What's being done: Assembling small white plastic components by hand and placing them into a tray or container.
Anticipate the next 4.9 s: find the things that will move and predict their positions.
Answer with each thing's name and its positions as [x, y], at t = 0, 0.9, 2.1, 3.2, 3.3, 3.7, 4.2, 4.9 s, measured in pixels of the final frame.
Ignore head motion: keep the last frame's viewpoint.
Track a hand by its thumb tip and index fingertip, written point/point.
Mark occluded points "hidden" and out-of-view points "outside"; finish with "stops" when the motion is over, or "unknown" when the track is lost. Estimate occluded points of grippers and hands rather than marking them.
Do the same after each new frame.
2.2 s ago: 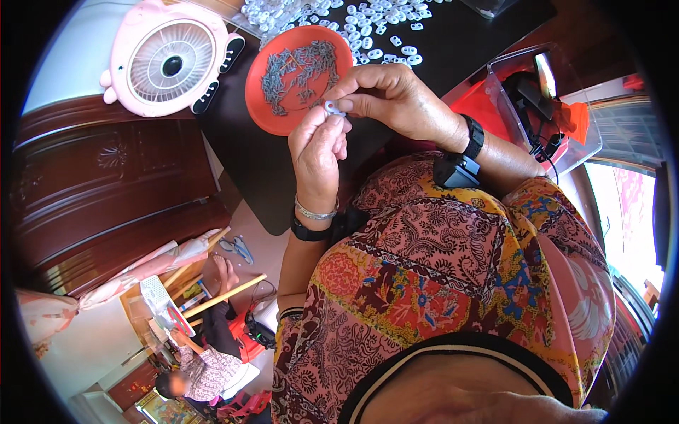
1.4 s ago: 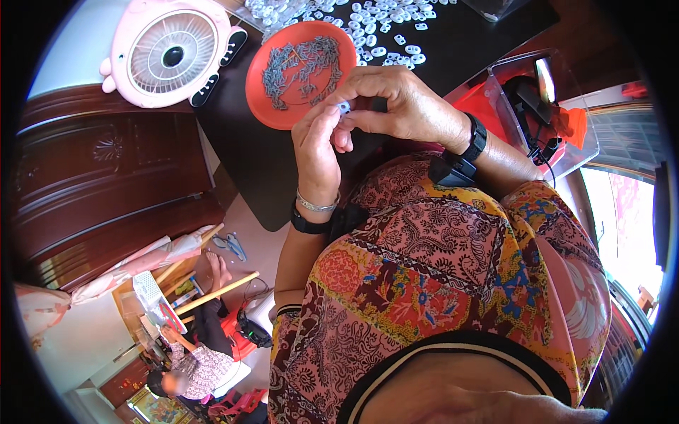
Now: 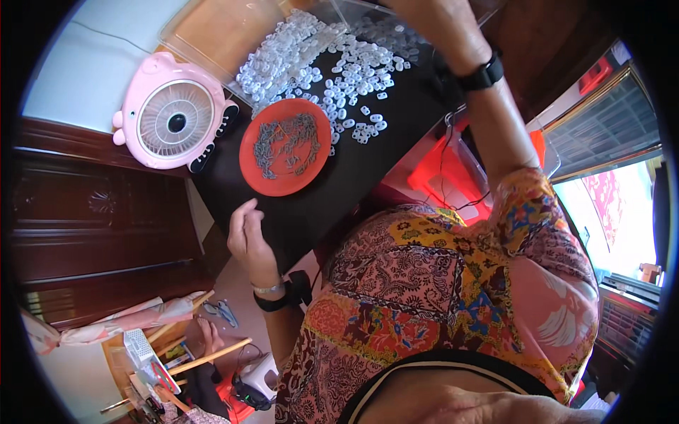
small white plastic piece: hidden hidden hidden hidden hidden [364, 119] [344, 147] [317, 199]
left hand: [253, 214]/[257, 204] [249, 254]/[234, 240] [257, 244]/[241, 230] unknown
right hand: outside [369, 116]/[375, 108] [382, 98]/[386, 93] [397, 96]/[399, 91] [389, 107]/[389, 100] [370, 115]/[369, 111] [344, 140]/[344, 140] [325, 198]/[322, 195]

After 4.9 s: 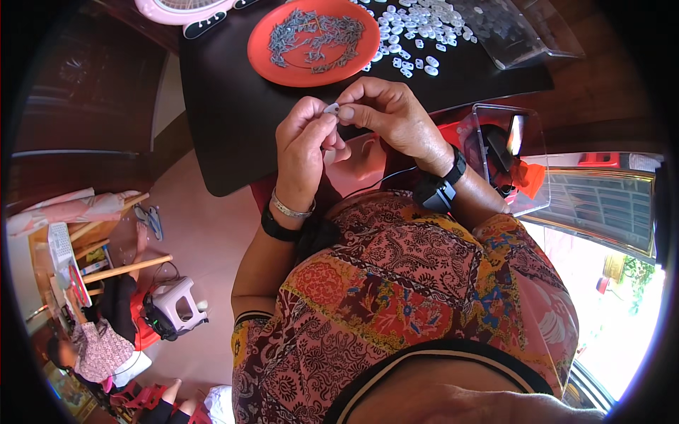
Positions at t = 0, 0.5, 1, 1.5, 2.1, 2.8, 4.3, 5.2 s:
small white plastic piece: [332, 109] [332, 116] [329, 113] hidden hidden hidden [317, 116] [316, 117]
left hand: [327, 114]/[336, 125] [334, 122]/[341, 135] [322, 116]/[338, 129] [324, 118]/[342, 136] [329, 123]/[343, 136] [325, 128]/[332, 140] [317, 120]/[319, 132] [317, 122]/[319, 135]
right hand: [345, 111]/[338, 108] [343, 117]/[343, 115] [342, 123]/[342, 116] [347, 128]/[348, 122] [348, 133]/[348, 124] [342, 137]/[334, 123] [309, 38]/[311, 35] [313, 36]/[311, 35]

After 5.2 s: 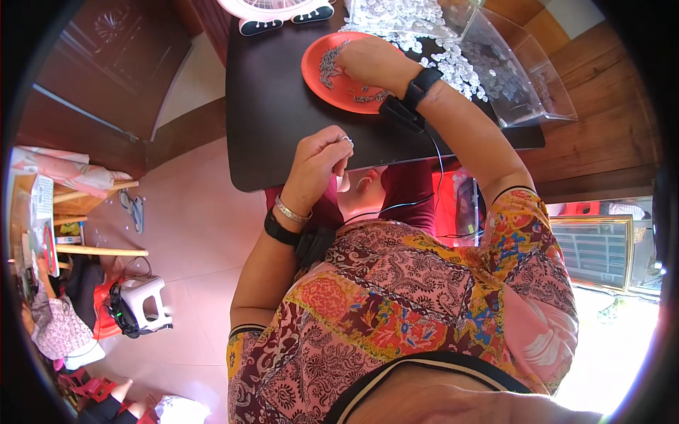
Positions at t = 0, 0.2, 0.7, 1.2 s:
small white plastic piece: [348, 140] [347, 139] [347, 137] [370, 147]
small grey metal pin: hidden hidden [371, 84] [375, 144]
left hand: [348, 144]/[346, 156] [347, 143]/[346, 156] [347, 140]/[348, 153] [371, 149]/[373, 161]
right hand: [351, 67]/[348, 66] [347, 68]/[348, 66] [385, 93]/[376, 87] [382, 136]/[377, 141]

